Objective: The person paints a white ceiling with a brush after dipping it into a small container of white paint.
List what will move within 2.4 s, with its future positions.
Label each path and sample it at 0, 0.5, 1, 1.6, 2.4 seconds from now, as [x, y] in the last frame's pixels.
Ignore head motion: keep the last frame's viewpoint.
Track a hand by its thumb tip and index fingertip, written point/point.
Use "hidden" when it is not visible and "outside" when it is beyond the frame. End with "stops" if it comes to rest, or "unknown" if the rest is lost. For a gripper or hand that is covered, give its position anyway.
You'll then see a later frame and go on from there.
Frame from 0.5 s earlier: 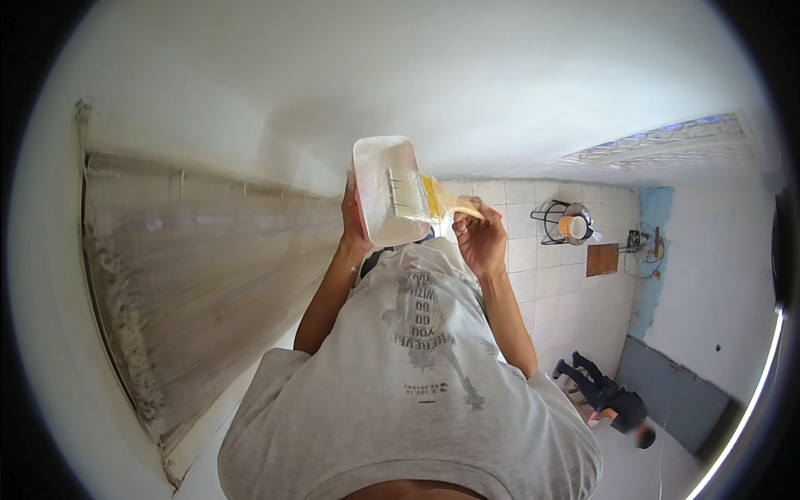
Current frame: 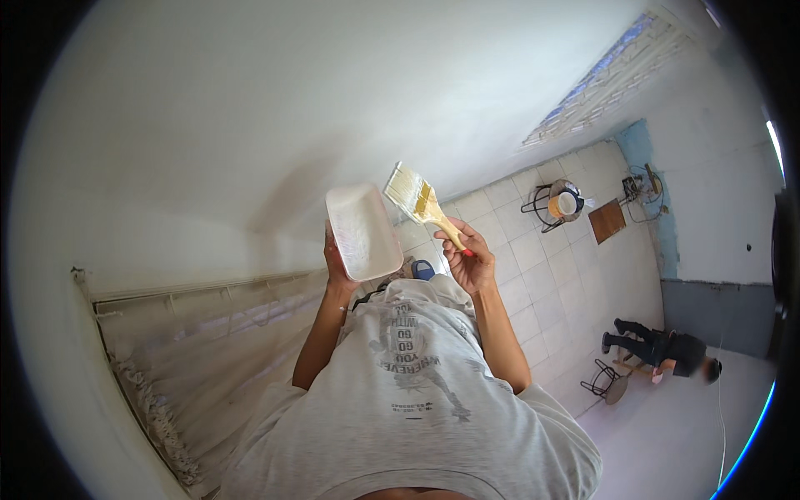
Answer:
small rectangular plastic paint container: [364, 232] [347, 238] [343, 266] [354, 261] [351, 263]
paintbrush with wooden handle and gold band: [424, 204] [470, 173] [459, 153] [468, 76] [474, 67]
left hand: [329, 222]/[357, 206] [316, 241]/[339, 220] [315, 273]/[339, 245] [326, 270]/[351, 242] [327, 272]/[350, 244]
right hand: [466, 233]/[447, 218] [478, 192]/[470, 196] [466, 159]/[462, 168] [478, 101]/[470, 111] [489, 87]/[479, 103]

